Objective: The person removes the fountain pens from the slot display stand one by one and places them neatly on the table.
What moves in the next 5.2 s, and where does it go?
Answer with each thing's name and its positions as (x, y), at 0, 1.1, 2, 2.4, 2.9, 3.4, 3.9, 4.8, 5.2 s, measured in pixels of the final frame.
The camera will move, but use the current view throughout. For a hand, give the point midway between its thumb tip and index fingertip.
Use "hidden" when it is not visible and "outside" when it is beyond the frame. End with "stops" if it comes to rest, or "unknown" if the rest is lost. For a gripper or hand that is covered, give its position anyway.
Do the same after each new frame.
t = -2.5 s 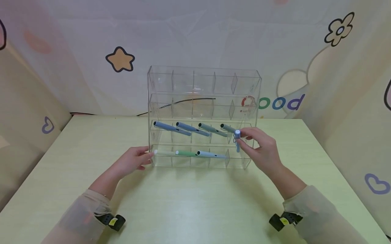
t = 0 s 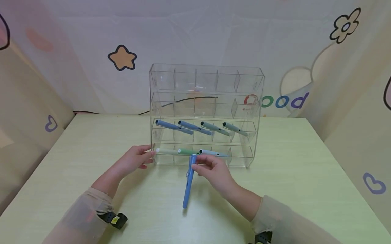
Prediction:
blue fountain pen with white cap tip: (189, 181) (162, 194) (155, 198) (157, 201) stops
right hand: (195, 161) (170, 167) (161, 173) (161, 177) (162, 178) (163, 175) (173, 174) (196, 167) (210, 158)

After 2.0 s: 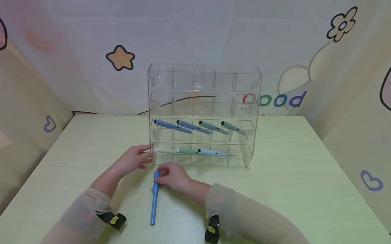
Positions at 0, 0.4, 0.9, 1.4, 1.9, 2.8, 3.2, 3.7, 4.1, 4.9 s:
right hand: (160, 173) (160, 177) (161, 177) (162, 175) (172, 173) (194, 166) (208, 157) (214, 150) (209, 149) (206, 150)

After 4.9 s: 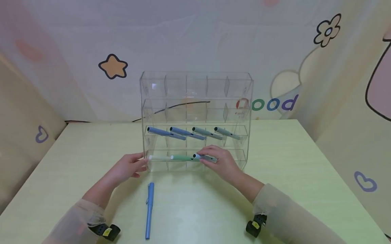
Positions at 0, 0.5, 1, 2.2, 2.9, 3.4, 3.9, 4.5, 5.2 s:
light blue fountain pen: (206, 158) (207, 152) (209, 148) (205, 149) (191, 166) (185, 176) (176, 187) (169, 200) (167, 202)
right hand: (201, 155) (205, 150) (209, 145) (206, 146) (192, 159) (188, 162) (181, 167) (176, 170) (172, 173)

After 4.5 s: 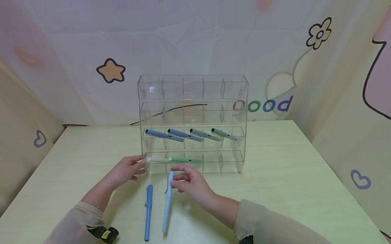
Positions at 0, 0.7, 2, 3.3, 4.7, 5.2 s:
light blue fountain pen: (168, 201) (166, 204) (166, 205) (162, 210) stops
right hand: (175, 171) (171, 175) (169, 178) (166, 183) (178, 175) (187, 159)

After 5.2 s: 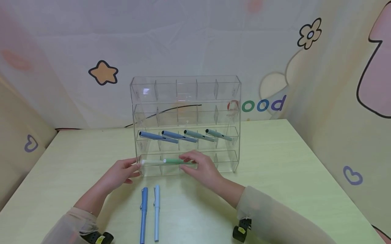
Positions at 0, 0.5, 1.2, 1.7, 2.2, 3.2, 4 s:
mint green fountain pen: (178, 161) (177, 161) (176, 161) (176, 154) (182, 148) (182, 159) (178, 188)
right hand: (182, 160) (175, 158) (173, 158) (176, 150) (180, 143) (184, 149) (182, 164)

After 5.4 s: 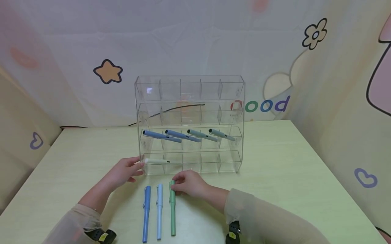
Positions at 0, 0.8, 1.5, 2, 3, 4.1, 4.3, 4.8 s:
pale cream fountain pen: (159, 161) (159, 161) (159, 161) (159, 161) (160, 158) (183, 164) (186, 169) (188, 185)
right hand: (175, 182) (176, 175) (171, 158) (160, 157) (159, 154) (185, 153) (189, 155) (191, 164)

